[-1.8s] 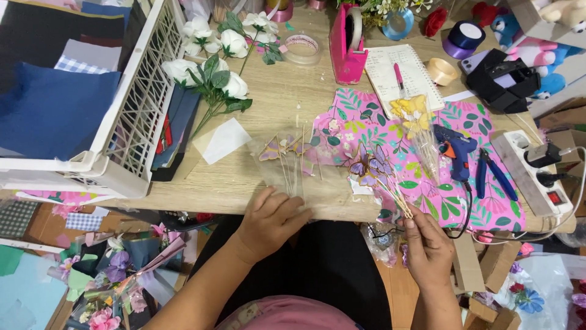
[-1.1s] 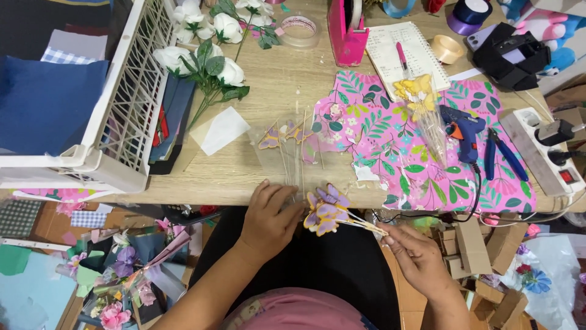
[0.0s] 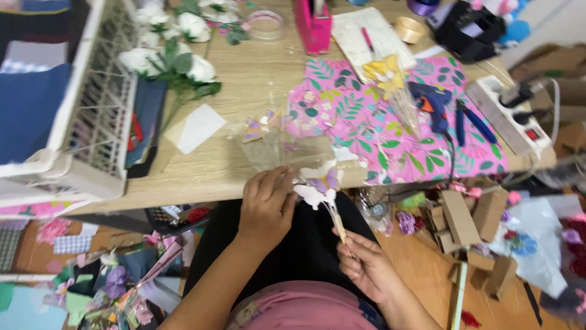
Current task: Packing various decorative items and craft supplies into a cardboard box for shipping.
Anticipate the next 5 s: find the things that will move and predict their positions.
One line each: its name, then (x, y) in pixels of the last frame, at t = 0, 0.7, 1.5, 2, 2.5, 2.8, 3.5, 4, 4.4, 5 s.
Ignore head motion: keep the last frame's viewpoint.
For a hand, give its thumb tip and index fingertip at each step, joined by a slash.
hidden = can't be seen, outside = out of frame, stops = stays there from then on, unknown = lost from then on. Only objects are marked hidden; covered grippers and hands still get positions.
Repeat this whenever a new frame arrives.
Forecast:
bunch of purple butterfly picks: (324, 195) (320, 190) (309, 171) (308, 169) (304, 163) (298, 154) (287, 148) (344, 230) (328, 219) (324, 229)
clear plastic bag with purple butterflies: (279, 151) (296, 157) (297, 162) (300, 163) (299, 164) (298, 160) (289, 160) (336, 198) (323, 209) (309, 208)
left hand: (293, 192)/(295, 172) (298, 200)/(307, 187) (302, 220)/(309, 201) (303, 211)/(307, 192) (301, 217)/(308, 196) (301, 216)/(307, 194) (270, 196)/(278, 175) (227, 192)/(222, 128) (314, 227)/(316, 222) (299, 236)/(304, 207)
right hand: (346, 244)/(333, 232) (345, 241)/(331, 230) (333, 216)/(321, 200) (324, 257)/(330, 221) (316, 246)/(319, 222) (307, 226)/(311, 208) (318, 212)/(322, 187) (369, 161)/(367, 158) (367, 204)/(364, 157) (377, 216)/(375, 215)

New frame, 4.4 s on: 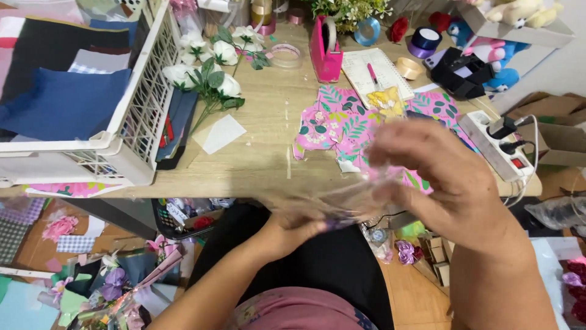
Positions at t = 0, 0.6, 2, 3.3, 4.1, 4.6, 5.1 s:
bunch of purple butterfly picks: (337, 213) (332, 227) (333, 219) (311, 167) stops
clear plastic bag with purple butterflies: (334, 202) (320, 207) (337, 206) (302, 179) (304, 166) stops
left hand: (322, 226)/(324, 223) (309, 232)/(315, 208) (310, 232)/(311, 206) (275, 202)/(281, 189) (272, 179)/(271, 168) (271, 164)/(268, 163) (270, 161)/(267, 160)
right hand: (373, 185)/(372, 145) (380, 215)/(378, 214) (373, 216)/(371, 210) (321, 191)/(320, 183) (335, 178)/(338, 164) (335, 173)/(339, 154) (331, 168)/(331, 164)

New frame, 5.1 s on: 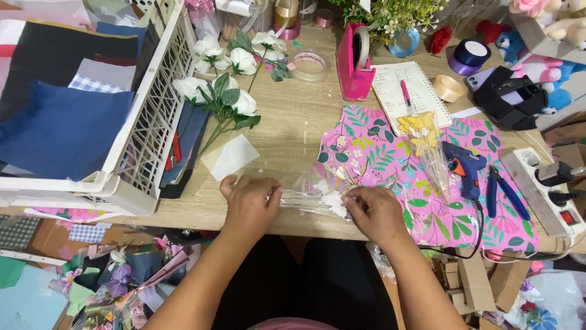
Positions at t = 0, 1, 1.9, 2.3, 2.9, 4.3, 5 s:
bunch of purple butterfly picks: (325, 196) (323, 193) (333, 191) (335, 191) (333, 190) (334, 181) (335, 176)
clear plastic bag with purple butterflies: (316, 192) (313, 188) (324, 194) (326, 194) (324, 192) (326, 182) (326, 180)
left hand: (280, 189)/(276, 188) (277, 183)/(276, 185) (288, 215)/(288, 212) (290, 216)/(289, 214) (286, 209)/(287, 201) (282, 194)/(287, 193) (282, 194)/(287, 191)
right hand: (347, 200)/(348, 196) (322, 190)/(328, 157) (334, 208)/(338, 216) (312, 241)/(322, 209) (325, 214)/(324, 214) (287, 233)/(297, 196) (294, 231)/(308, 191)

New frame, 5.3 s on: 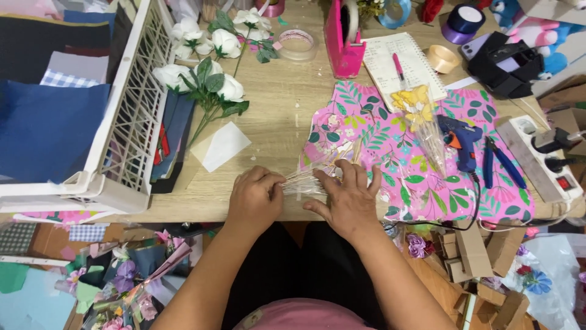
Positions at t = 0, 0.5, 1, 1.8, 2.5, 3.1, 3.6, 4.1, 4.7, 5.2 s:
bunch of purple butterfly picks: (325, 165) (330, 163) (306, 127) (278, 151) (271, 149) (294, 159) (298, 143) (265, 128) (288, 118) (302, 129)
clear plastic bag with purple butterflies: (316, 171) (323, 169) (302, 140) (275, 166) (274, 166) (300, 167) (300, 156) (268, 144) (284, 133) (296, 142)
packet of yellow butterfly picks: (419, 117) (419, 117) (419, 117) (419, 117) (437, 90) (310, 152) (288, 156) (251, 141) (266, 124) (280, 136)
left hand: (278, 185)/(283, 181) (289, 192)/(296, 182) (267, 173)/(275, 170) (271, 206)/(274, 199) (281, 204)/(279, 193) (319, 199)/(319, 196) (322, 193)/(319, 185) (292, 182)/(286, 175) (293, 178)/(290, 163) (303, 189)/(300, 178)
right hand: (304, 205)/(317, 172) (313, 200)/(325, 165) (354, 190)/(351, 169) (409, 152)/(426, 137) (432, 155)/(437, 152) (330, 202)/(339, 178) (335, 209)/(332, 180) (343, 219)/(349, 186) (358, 217)/(356, 197) (451, 166)/(461, 159)

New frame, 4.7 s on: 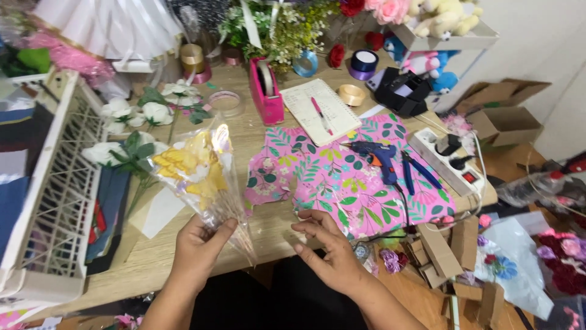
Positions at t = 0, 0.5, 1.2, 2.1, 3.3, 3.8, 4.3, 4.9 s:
bunch of purple butterfly picks: (220, 170) (236, 176) (244, 186) (238, 187) (158, 208) (212, 196) hidden hidden
clear plastic bag with purple butterflies: (218, 183) (231, 189) (239, 200) (232, 203) (161, 224) (213, 215) (326, 190) (330, 185)
packet of yellow butterfly picks: (201, 179) (219, 186) (228, 194) (220, 197) (143, 226) (199, 209) (326, 177) (333, 178)
blue hot glue gun: (380, 156) (380, 156) (421, 157) (394, 156) (412, 162) stops
left hand: (234, 224)/(230, 210) (248, 232)/(244, 221) (253, 239)/(250, 224) (248, 241)/(245, 228) (186, 264)/(180, 253) (231, 251)/(228, 242) (339, 220)/(326, 216) (347, 201)/(316, 171)
right hand: (296, 247)/(291, 228) (373, 182)/(381, 174) (427, 175)/(435, 179) (375, 159)/(381, 145) (269, 166)/(266, 165) (304, 197)/(301, 184) (400, 238)/(402, 232) (436, 245)/(440, 241)

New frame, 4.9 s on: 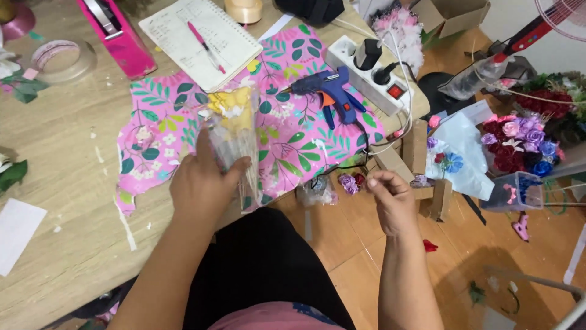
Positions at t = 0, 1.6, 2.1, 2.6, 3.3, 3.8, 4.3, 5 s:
clear bag of brown cardboard pieces: hidden hidden hidden (357, 244) (241, 319) (267, 321) (308, 266) (354, 234)
right hand: (367, 180)/(371, 174) (311, 184)/(312, 185) unknown

